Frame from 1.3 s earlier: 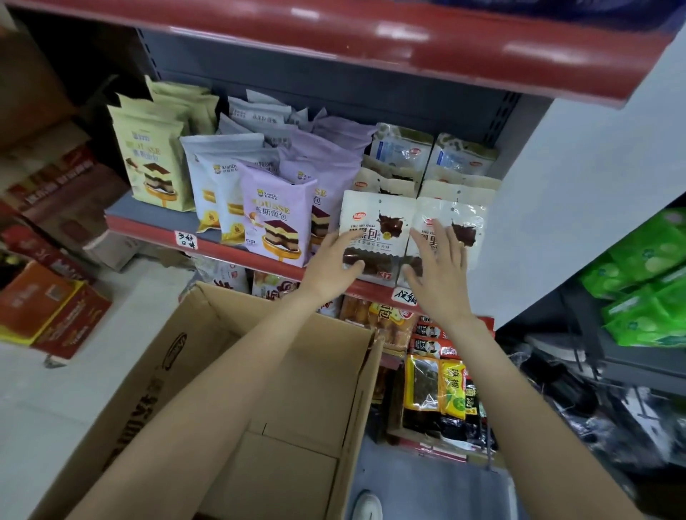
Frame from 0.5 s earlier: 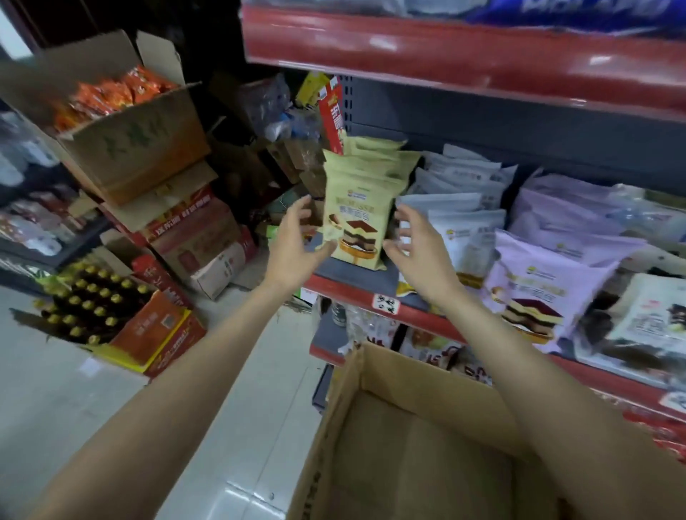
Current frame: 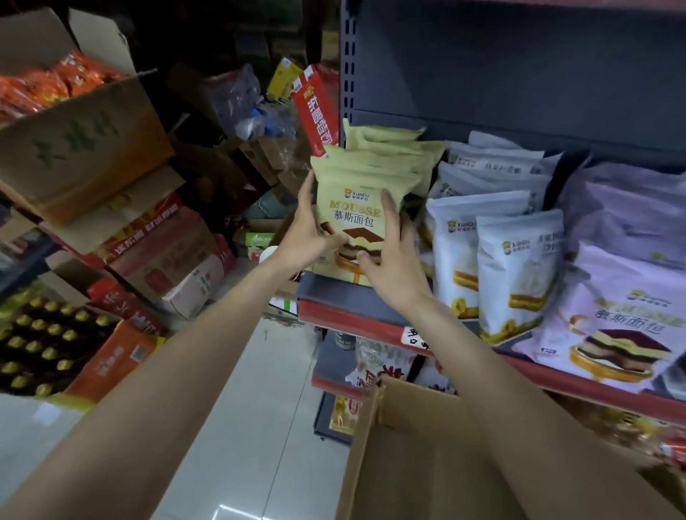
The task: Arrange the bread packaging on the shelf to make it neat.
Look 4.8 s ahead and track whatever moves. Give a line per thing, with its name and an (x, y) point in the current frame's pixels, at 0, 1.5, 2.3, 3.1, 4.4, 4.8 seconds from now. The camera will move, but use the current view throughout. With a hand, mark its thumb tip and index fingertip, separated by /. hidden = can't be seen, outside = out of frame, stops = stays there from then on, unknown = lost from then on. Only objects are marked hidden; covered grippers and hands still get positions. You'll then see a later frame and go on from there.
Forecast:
bunch of white toast bags: (495, 166) (495, 166) (495, 166) (495, 166) (483, 164) (475, 164)
left hand: (347, 238)/(313, 174) (358, 236)/(327, 153) (364, 233)/(331, 149) (404, 212)/(394, 174) (508, 265)/(460, 180) (500, 261)/(450, 175)
right hand: (363, 248)/(388, 185) (403, 144)/(402, 151) (371, 139)/(401, 135) (499, 193)/(480, 178) (507, 141)/(486, 147) (493, 179)/(489, 162)

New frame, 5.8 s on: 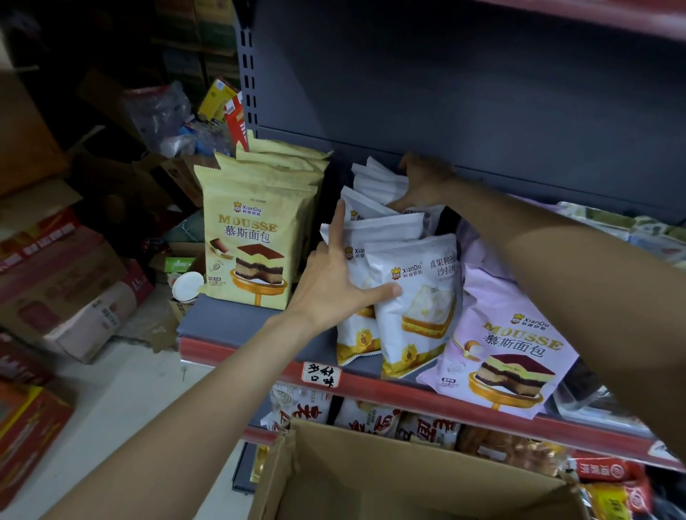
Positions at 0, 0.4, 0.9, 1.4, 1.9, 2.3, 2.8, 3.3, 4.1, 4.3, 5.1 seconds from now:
white toast bag: (416, 305) (418, 304) (413, 299) (414, 300) (413, 290) (387, 288) (384, 290) (387, 294) (390, 288) (393, 269) (392, 271)
white toast bag: (359, 270) (362, 270) (357, 263) (357, 266) (358, 248) hidden hidden hidden hidden hidden hidden
left hand: (402, 289)/(341, 196) (401, 293)/(349, 201) (392, 279)/(350, 193) (393, 279)/(355, 187) (416, 305)/(343, 215) (375, 298)/(327, 213) (392, 287)/(329, 198) (388, 313)/(352, 202) (386, 303)/(356, 198) (388, 294)/(364, 194) (384, 311)/(356, 208)
right hand: (384, 210)/(403, 171) (392, 210)/(392, 179) (391, 196)/(391, 172) (400, 188)/(391, 186) (402, 237)/(392, 200) (380, 267)/(377, 232) (389, 255)/(380, 197) (391, 206)/(362, 187) (401, 237)/(385, 203) (413, 243)/(397, 191) (421, 268)/(381, 193)

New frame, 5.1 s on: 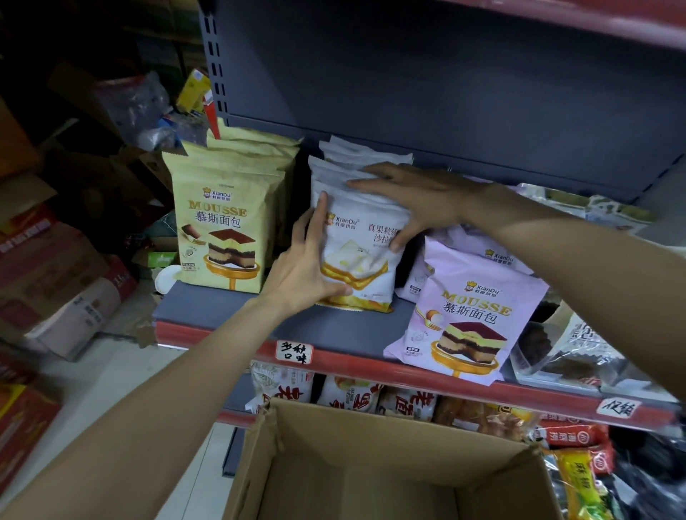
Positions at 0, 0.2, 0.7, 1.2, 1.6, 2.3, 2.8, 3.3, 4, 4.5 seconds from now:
white toast bag: (359, 252) (357, 250) (360, 253) (357, 249) (342, 247) (340, 250) (340, 249) (338, 246) (342, 246) (344, 248)
bunch of white toast bags: (352, 161) (351, 159) (354, 163) (346, 160) (335, 158) (336, 159) (342, 159) (340, 160) (346, 161) (349, 159)
left hand: (354, 291)/(321, 192) (350, 287)/(299, 190) (354, 289)/(304, 196) (349, 281)/(301, 190) (349, 276)/(287, 187) (349, 261)/(285, 183) (338, 295)/(313, 209) (326, 290)/(307, 202) (344, 293)/(309, 192) (351, 259)/(300, 176)
right hand: (388, 249)/(348, 177) (370, 237)/(351, 176) (372, 178)/(377, 158) (350, 193)/(365, 158) (341, 187)/(362, 139) (368, 246)/(348, 166) (379, 221)/(382, 196) (385, 194)/(383, 183) (389, 192)/(387, 186) (387, 212)/(380, 168)

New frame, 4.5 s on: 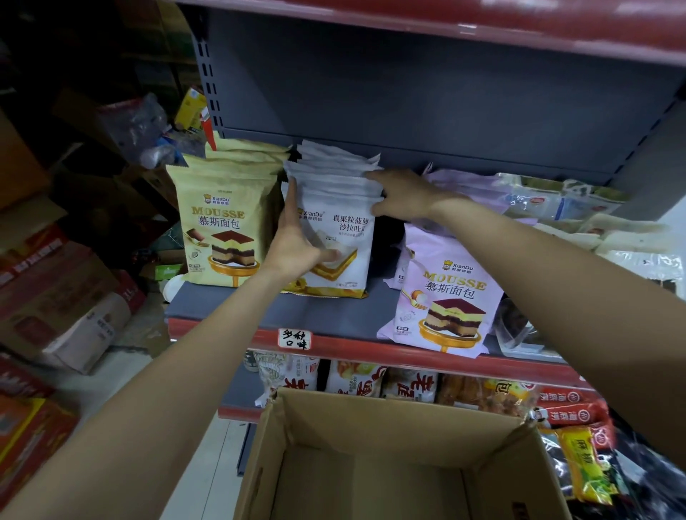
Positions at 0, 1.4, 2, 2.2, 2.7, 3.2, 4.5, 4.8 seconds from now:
purple mousse bread bag: (448, 289) (465, 286) (444, 284) (446, 284) (422, 276) (442, 282) stops
bunch of purple mousse bread bags: (469, 188) (454, 205) (442, 196) (441, 196) (422, 196) (434, 194) (425, 188) (429, 185)
left hand: (342, 252)/(291, 179) (465, 299)/(405, 218) (447, 295)/(383, 213) (452, 294)/(389, 214) (429, 285)/(363, 211) (451, 283)/(382, 216) (451, 279)/(449, 200) (449, 289)/(462, 201)
right hand: (372, 206)/(364, 167) (455, 203)/(451, 189) (461, 166)/(451, 154) (479, 237)/(463, 208) (442, 208)/(434, 201) (480, 185)/(469, 188) (469, 173)/(446, 173) (474, 153)/(461, 149)

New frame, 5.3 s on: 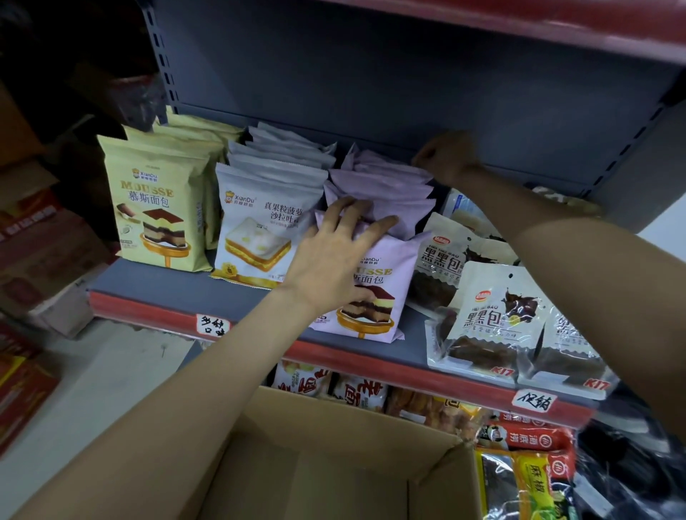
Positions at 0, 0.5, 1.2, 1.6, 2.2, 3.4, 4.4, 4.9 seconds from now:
cream chocolate bread pack: (445, 257) (445, 257) (445, 257) (445, 257) (445, 257) (478, 250) (493, 249) (492, 247)
left hand: (371, 299)/(383, 215) (374, 299)/(385, 214) (377, 299)/(385, 193) (370, 313)/(325, 216) (338, 271)/(332, 233) (493, 327)/(459, 248) (486, 306)/(467, 252) (470, 305)/(467, 248)
right hand: (422, 156)/(419, 159) (358, 168)/(368, 171) (395, 177)/(386, 166) (404, 230)/(409, 230) (360, 305)/(383, 262) (542, 236)/(532, 226) (517, 230)/(501, 239) (521, 231)/(493, 237)

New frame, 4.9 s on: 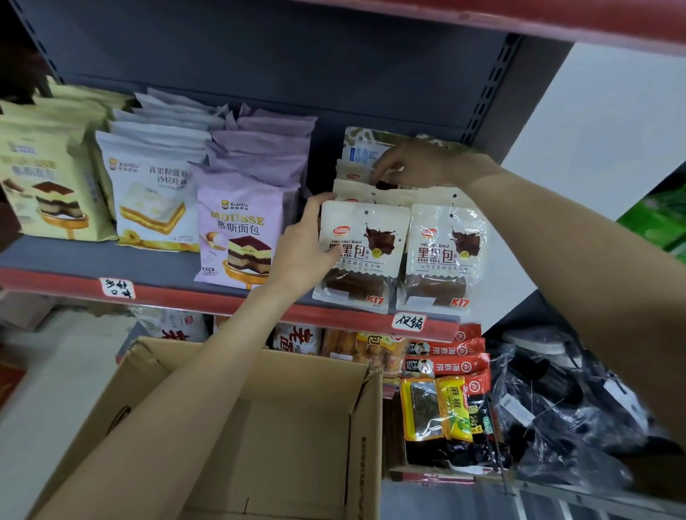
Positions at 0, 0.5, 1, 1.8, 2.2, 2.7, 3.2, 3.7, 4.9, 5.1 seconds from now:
left hand: (340, 244)/(333, 193) (352, 275)/(320, 208) (350, 275)/(325, 214) (351, 268)/(313, 217) (351, 271)/(319, 222) (358, 277)/(325, 229) (334, 231)/(340, 206) unknown
right hand: (390, 175)/(371, 184) (374, 182)/(379, 175) (378, 189)/(378, 180) (423, 252)/(428, 209) (437, 294)/(435, 245) (447, 303)/(441, 252) (444, 267)/(432, 254) unknown

